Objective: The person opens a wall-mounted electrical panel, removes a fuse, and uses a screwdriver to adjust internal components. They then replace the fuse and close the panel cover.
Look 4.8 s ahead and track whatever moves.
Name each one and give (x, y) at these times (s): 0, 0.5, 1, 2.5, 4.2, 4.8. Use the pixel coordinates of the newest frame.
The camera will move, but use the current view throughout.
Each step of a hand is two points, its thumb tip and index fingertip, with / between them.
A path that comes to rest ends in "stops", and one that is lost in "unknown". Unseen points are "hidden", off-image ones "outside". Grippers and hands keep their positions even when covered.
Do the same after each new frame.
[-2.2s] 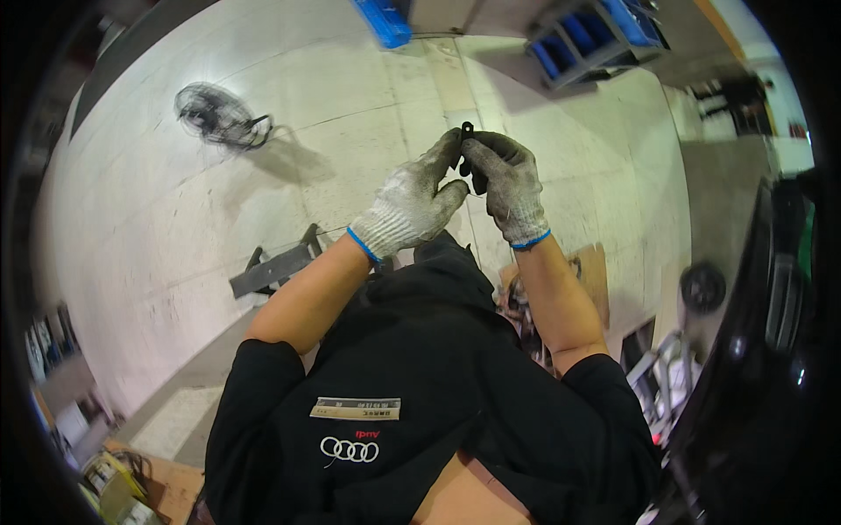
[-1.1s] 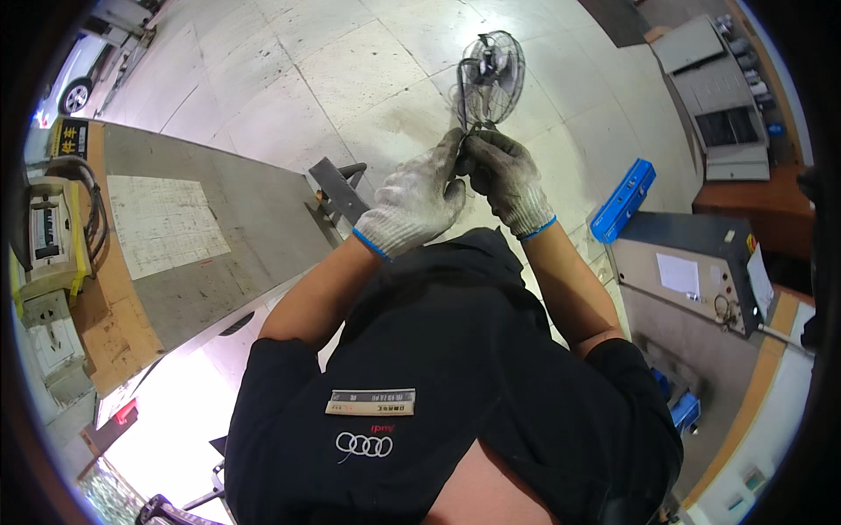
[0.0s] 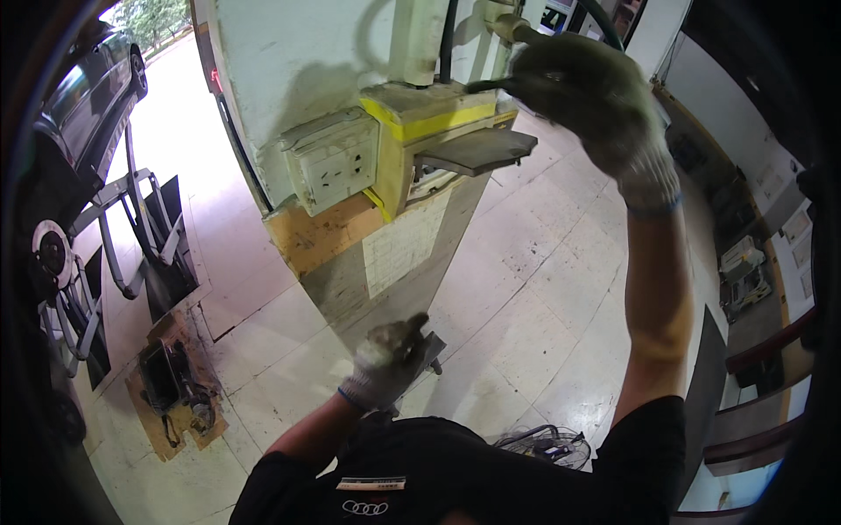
small black clip-like part: (489, 87) (424, 97) (428, 101) hidden hidden hidden
left hand: (426, 347)/(424, 313) (382, 371)/(381, 352) (383, 377)/(382, 360) (361, 421)/(366, 409) (177, 486)/(183, 489) outside
right hand: (526, 86)/(513, 64) (442, 87)/(434, 81) (457, 72)/(449, 66) (427, 507)/(425, 509) (176, 386)/(180, 385) (227, 389)/(230, 389)

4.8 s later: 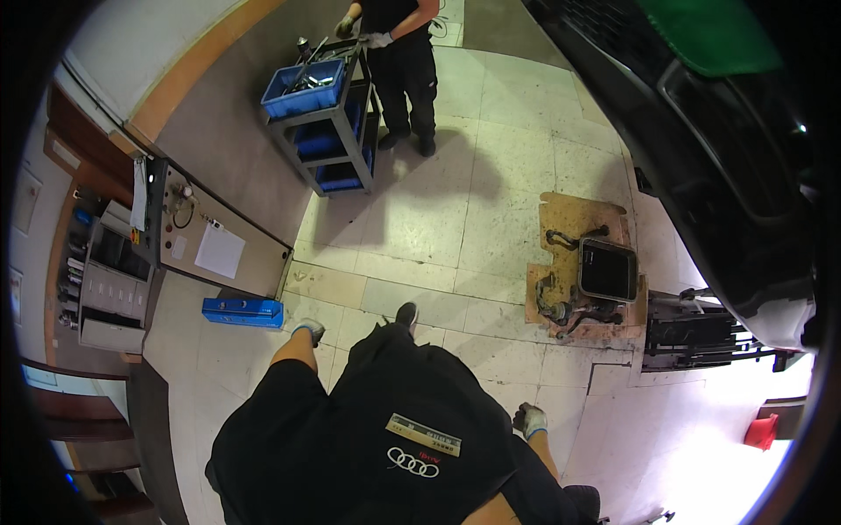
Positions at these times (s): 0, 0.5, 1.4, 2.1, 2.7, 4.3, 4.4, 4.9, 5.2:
long chrome wrench handle: (310, 59) (310, 59) (310, 59) (310, 59) (310, 59) (301, 55) (298, 56) (283, 90) (296, 74)
left hand: (317, 339)/(315, 342) (390, 276)/(390, 276) (312, 197)/(318, 201) (280, 226)/(279, 231) (262, 107)/(262, 111) (290, 58)/(290, 58) (284, 61)/(284, 61) (239, 91)/(243, 90) (260, 60)/(262, 61)
right hand: (520, 404)/(518, 406) (510, 383)/(508, 385) (463, 360)/(458, 366) (350, 14)/(350, 28) (378, 85)/(376, 90) (409, 139)/(409, 147) (405, 132)/(404, 139) (318, 57)/(315, 49) (333, 78)/(333, 76)

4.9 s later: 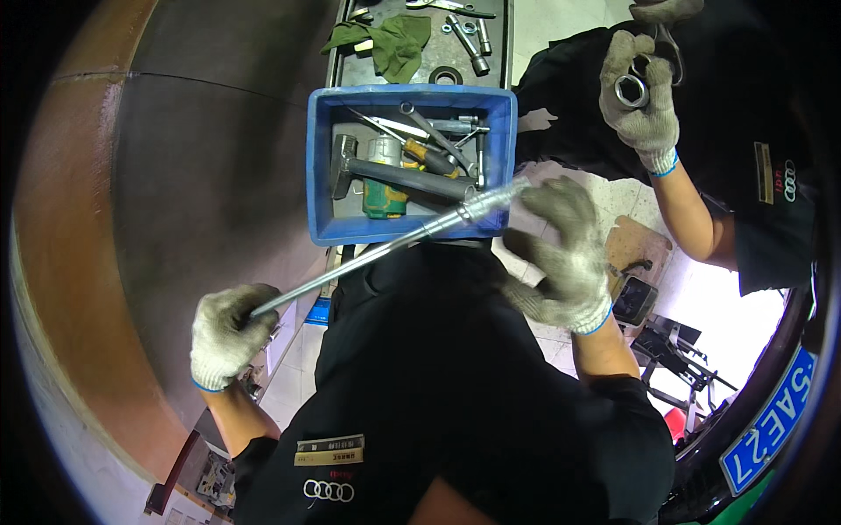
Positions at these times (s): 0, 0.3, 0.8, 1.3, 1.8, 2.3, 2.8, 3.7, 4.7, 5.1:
long chrome wrench handle: (374, 253) (431, 277) (535, 222) (552, 272) (548, 237) (519, 218) (479, 270) (437, 363) (460, 431) (439, 435)
chrome socket extension: (467, 43) (467, 43) (467, 43) (476, 62) (463, 61) (448, 126) (418, 162) (417, 293) (433, 378) (461, 410)
left hand: (267, 315)/(271, 298) (314, 304)/(302, 265) (426, 225)/(430, 216) (465, 52)/(469, 46) (435, 57)/(434, 53) (454, 63)/(478, 77) (418, 143)/(457, 148) (409, 314)/(417, 290) (422, 393)/(417, 391) (446, 418)/(442, 414)
right hand: (510, 266)/(505, 232) (514, 275)/(513, 263) (547, 306)/(555, 319) (531, 341)/(533, 358) (531, 313)/(533, 331) (538, 282)/(548, 296) (525, 303)/(537, 310) (485, 402)/(485, 394) (464, 441)/(462, 435) (443, 453)/(444, 446)

